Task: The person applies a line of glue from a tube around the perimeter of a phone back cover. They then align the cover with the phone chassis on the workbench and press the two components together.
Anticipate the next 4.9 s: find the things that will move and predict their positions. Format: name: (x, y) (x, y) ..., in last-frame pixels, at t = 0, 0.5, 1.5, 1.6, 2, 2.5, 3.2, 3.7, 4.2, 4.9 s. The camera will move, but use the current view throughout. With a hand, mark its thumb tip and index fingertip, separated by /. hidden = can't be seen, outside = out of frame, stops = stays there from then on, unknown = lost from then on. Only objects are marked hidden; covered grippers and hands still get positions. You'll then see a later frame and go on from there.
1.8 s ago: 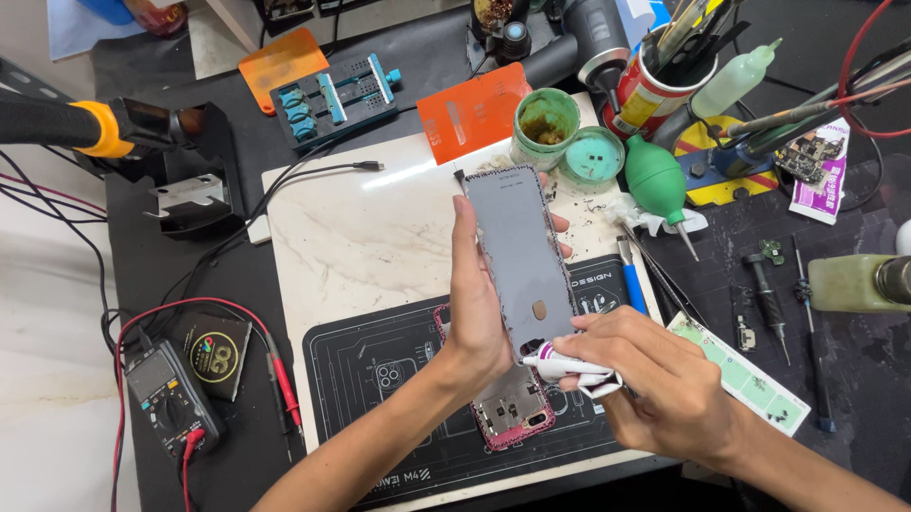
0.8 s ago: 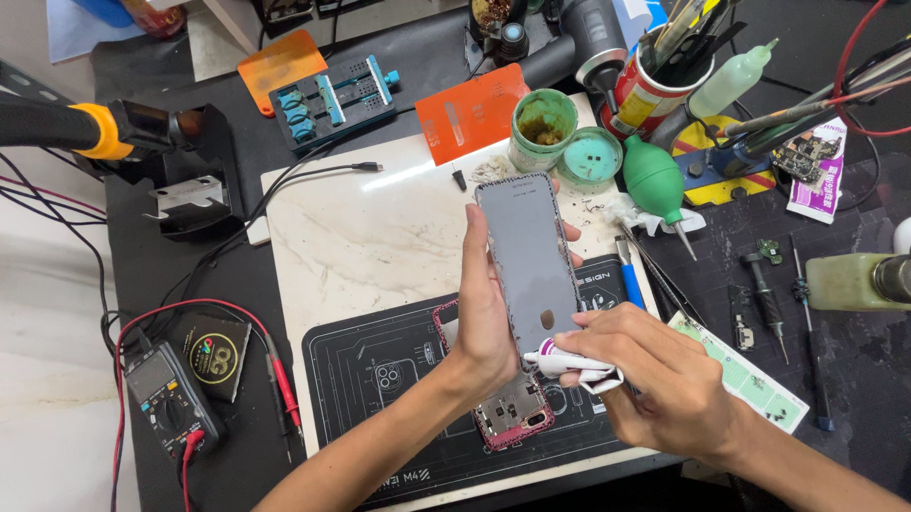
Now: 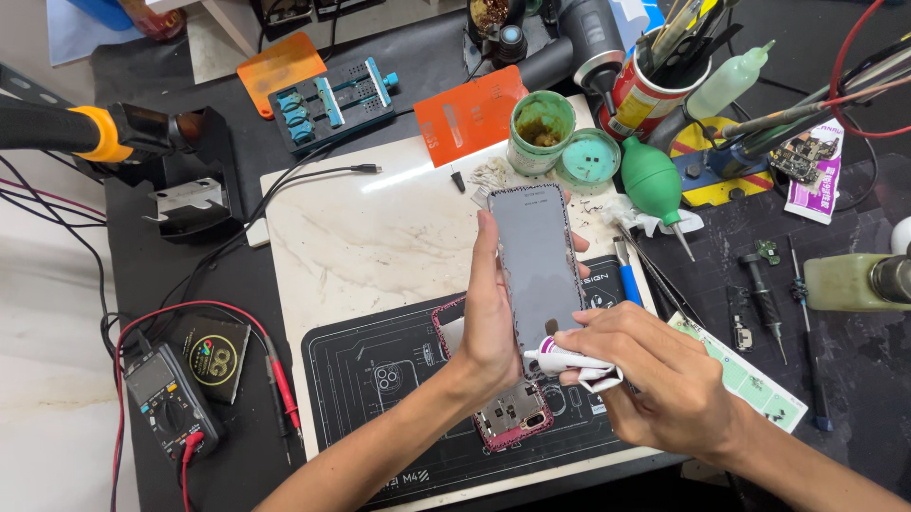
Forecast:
phone back cover, red with grey inside: (538, 277) (543, 280) (552, 287) (553, 287) (555, 291) (560, 293) (566, 297) (569, 303) (571, 304) (576, 310)
white and purple glue tube: (571, 363) (572, 359) (575, 353) (575, 352) (576, 351) (579, 344) (582, 339) (585, 336) (589, 332) (593, 327)
left hand: (479, 216)/(564, 202) (483, 220)/(569, 208) (492, 228)/(576, 217) (493, 228)/(578, 223) (498, 231)/(578, 222) (502, 231)/(586, 222) (512, 232)/(609, 266) (513, 244)/(601, 266) (519, 242)/(609, 270) (523, 250)/(591, 260)
right hand: (596, 368)/(568, 334) (585, 365)/(569, 329) (582, 362)/(572, 327) (584, 359)/(574, 327) (579, 359)/(574, 325) (586, 353)/(577, 323) (594, 345)/(582, 322) (598, 342)/(584, 321) (598, 339)/(589, 311) (607, 329)/(594, 302)

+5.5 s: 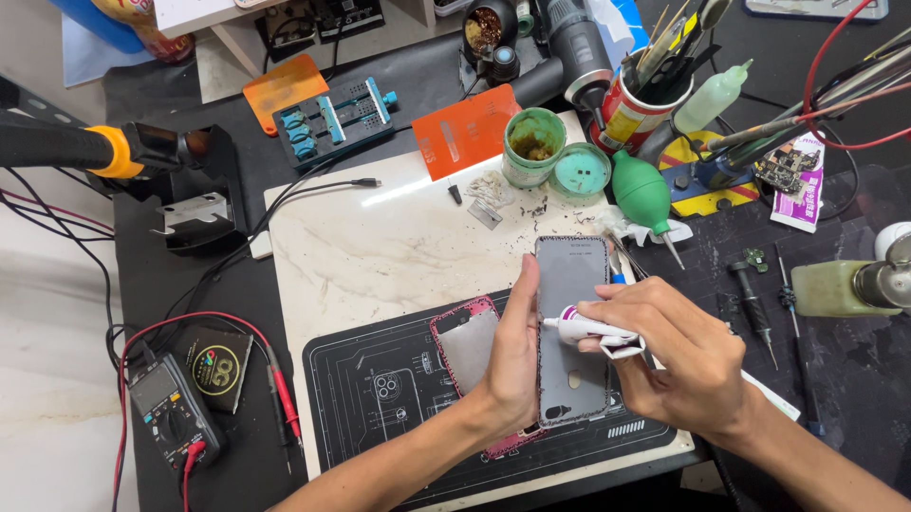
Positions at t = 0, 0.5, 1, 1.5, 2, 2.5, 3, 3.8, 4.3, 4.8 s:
phone back cover, red with grey inside: (574, 330) (576, 339) (579, 343) (583, 346) (584, 349) (586, 351) (589, 353) (594, 361) stops
white and purple glue tube: (589, 329) (592, 325) (596, 322) (601, 318) (602, 314) (606, 310) (612, 306) (619, 300) (625, 295) (628, 292)
left hand: (522, 262)/(591, 267) (524, 266)/(607, 281) (528, 269)/(605, 285) (531, 275)/(597, 278) (534, 277)/(605, 288) (539, 279)/(606, 291) (540, 282)/(615, 305) (547, 288)/(629, 315) (550, 291)/(636, 314) (553, 292)/(640, 313)
right hand: (599, 328)/(592, 308) (604, 327)/(594, 304) (605, 321)/(600, 300) (603, 322)/(604, 298) (607, 318)/(607, 295) (616, 313)/(610, 288) (633, 318)/(617, 281) (640, 309)/(624, 278) (648, 300)/(631, 268) (648, 300)/(635, 266)

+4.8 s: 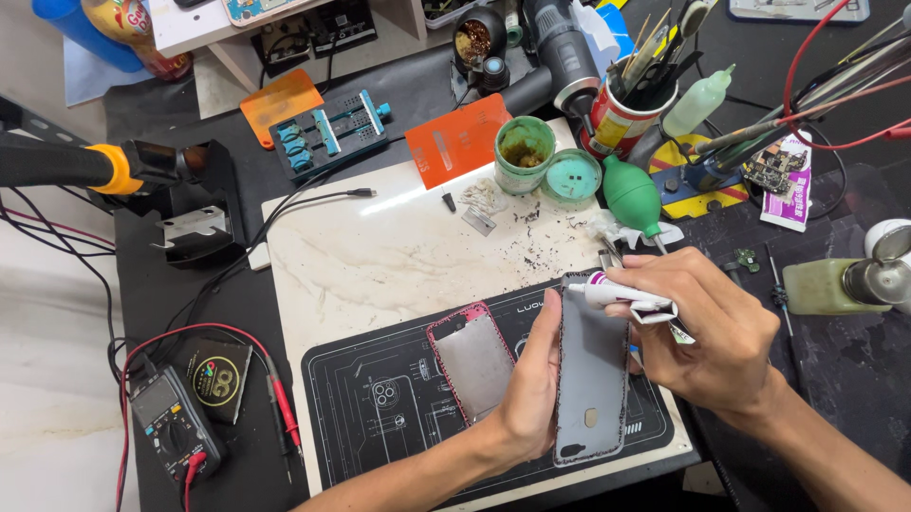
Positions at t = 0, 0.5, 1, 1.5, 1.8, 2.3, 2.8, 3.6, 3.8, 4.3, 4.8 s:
phone back cover, red with grey inside: (592, 368) (593, 369) (592, 368) (507, 304) (394, 281) (407, 276) (376, 289) stops
white and purple glue tube: (618, 293) (621, 290) (620, 284) (690, 213) (627, 224) (566, 269) (408, 305) (352, 331) (371, 341) (377, 350) (412, 304)
small black glue cap: (448, 202) (448, 202) (448, 202) (448, 202) (448, 202) (448, 202) (448, 202) (455, 283) (462, 306) (455, 316) (555, 216)
left hand: (546, 295)/(632, 314) (548, 297)/(634, 311) (548, 294)/(632, 327) (456, 230)/(536, 260) (369, 206)/(389, 218) (433, 275)/(415, 250) (414, 319)/(420, 292) (394, 330)/(389, 303) (411, 337)/(409, 305) (417, 341)/(419, 331) (447, 298)/(432, 307)
right hand: (638, 301)/(624, 268) (649, 299)/(627, 259) (647, 290)/(626, 258) (685, 219)/(673, 205) (632, 238)/(631, 178) (575, 285)/(560, 256) (461, 281)/(449, 278) (435, 308)/(431, 283) (442, 332)/(434, 304) (439, 345)/(426, 319) (542, 240)/(542, 213)

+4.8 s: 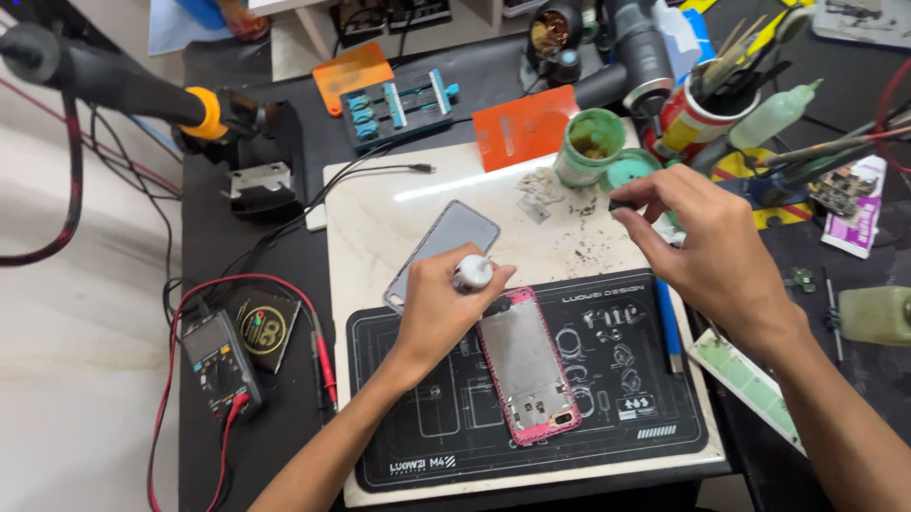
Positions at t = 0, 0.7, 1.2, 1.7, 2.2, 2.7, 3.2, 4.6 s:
white and purple glue tube: (473, 273) (533, 249) (551, 269) (553, 272) (553, 272) (554, 273) (555, 275) (538, 278)
small black glue cap: (622, 205) (607, 229) (630, 268) (628, 270) (627, 270) (628, 271) (629, 271) (555, 279)
left hand: (510, 271)/(492, 279) (570, 254)/(534, 256) (573, 273)/(542, 272) (572, 276)/(544, 274) (572, 279)/(544, 278) (575, 279)/(547, 277) (578, 281)/(547, 280) (543, 298)/(529, 285)
right hand: (619, 220)/(623, 193) (620, 234)/(605, 215) (634, 273)/(639, 253) (632, 277)/(639, 255) (629, 277)/(634, 254) (633, 279)/(638, 256) (630, 279)/(637, 255) (556, 271)/(567, 296)

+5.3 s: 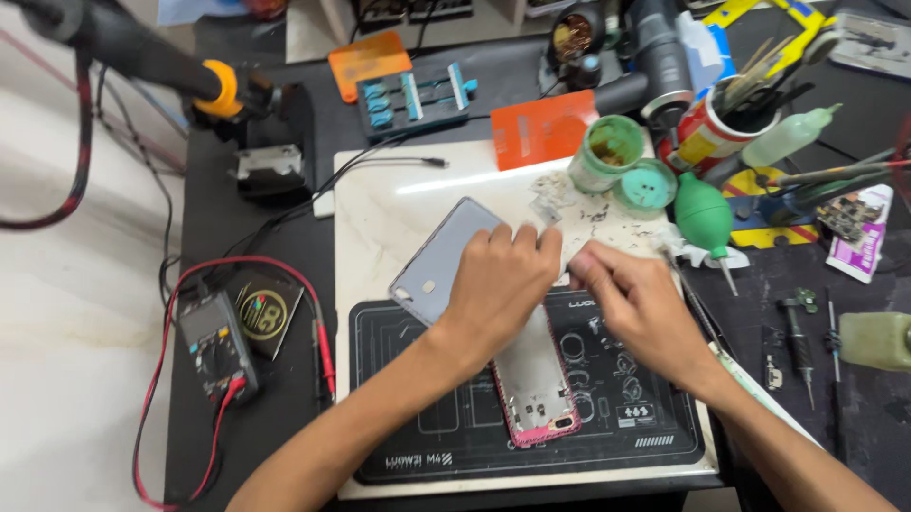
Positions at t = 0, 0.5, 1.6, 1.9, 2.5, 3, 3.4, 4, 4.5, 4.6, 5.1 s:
phone back cover, red with grey inside: (446, 260) (446, 260) (566, 340) (611, 336) (649, 249) (647, 250) (655, 242) (609, 256) (531, 286) (522, 286) (500, 289)
white and purple glue tube: (549, 266) (534, 180) (528, 186) stops
small black glue cap: (572, 267) (563, 199) (550, 214) stops
pink-edged phone chassis: (531, 373) (531, 373) (531, 373) (531, 373) (531, 373) (532, 389) (508, 346) (473, 278) (476, 293) (475, 292) (483, 294)
left hand: (534, 262)/(538, 247) (452, 342)/(389, 236) (490, 374)/(520, 344) (509, 335)/(590, 346) (495, 383)/(575, 361) (519, 368)/(592, 362) (493, 413)/(541, 291) (422, 264)/(467, 241) (428, 289)/(465, 255) (432, 287)/(468, 257) (438, 294)/(473, 257)
right hand: (581, 263)/(583, 287) (577, 193)/(553, 216) (636, 280)/(543, 319) (650, 322)/(570, 312) (687, 235)/(610, 221) (687, 235)/(608, 212) (700, 227)/(615, 216) (636, 256)/(600, 211) (512, 329)/(524, 258) (509, 334)/(520, 265) (486, 339)/(496, 271)

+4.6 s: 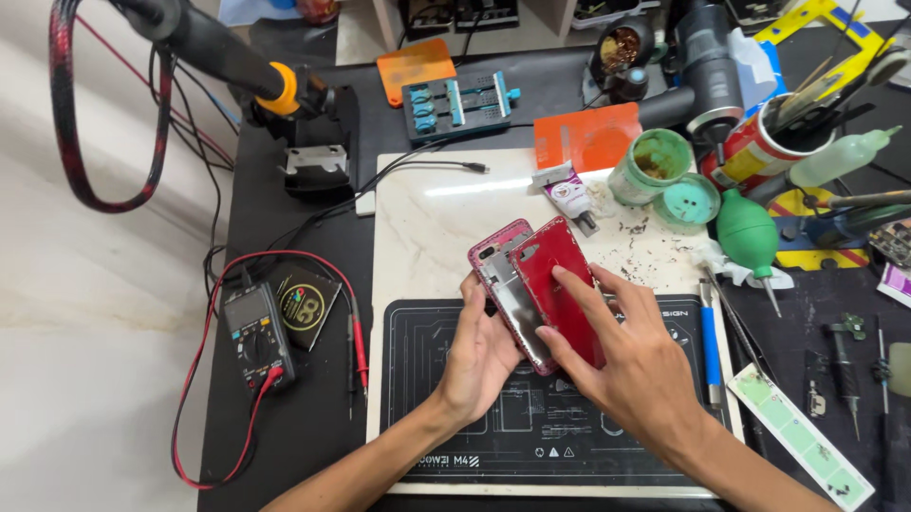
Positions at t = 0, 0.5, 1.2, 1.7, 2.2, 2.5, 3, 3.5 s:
phone back cover, red with grey inside: (564, 292) (540, 293) (538, 294) (538, 294) (536, 314) (556, 332) (573, 322) (598, 300)
pink-edged phone chassis: (515, 294) (521, 297) (533, 297) (534, 297) (538, 314) (560, 332) (595, 320) (638, 298)
left hand: (474, 287)/(509, 260) (478, 294)/(513, 260) (484, 299)/(512, 263) (483, 299)/(511, 263) (517, 310)/(504, 265) (544, 337)/(531, 280) (563, 316)/(557, 262) (593, 282)/(615, 242)
right hand: (547, 339)/(562, 271) (522, 342)/(537, 275) (520, 348)/(537, 278) (520, 348)/(537, 279) (542, 342)/(533, 287) (610, 281)/(591, 267) (618, 251)/(610, 265) (660, 243)/(692, 203)

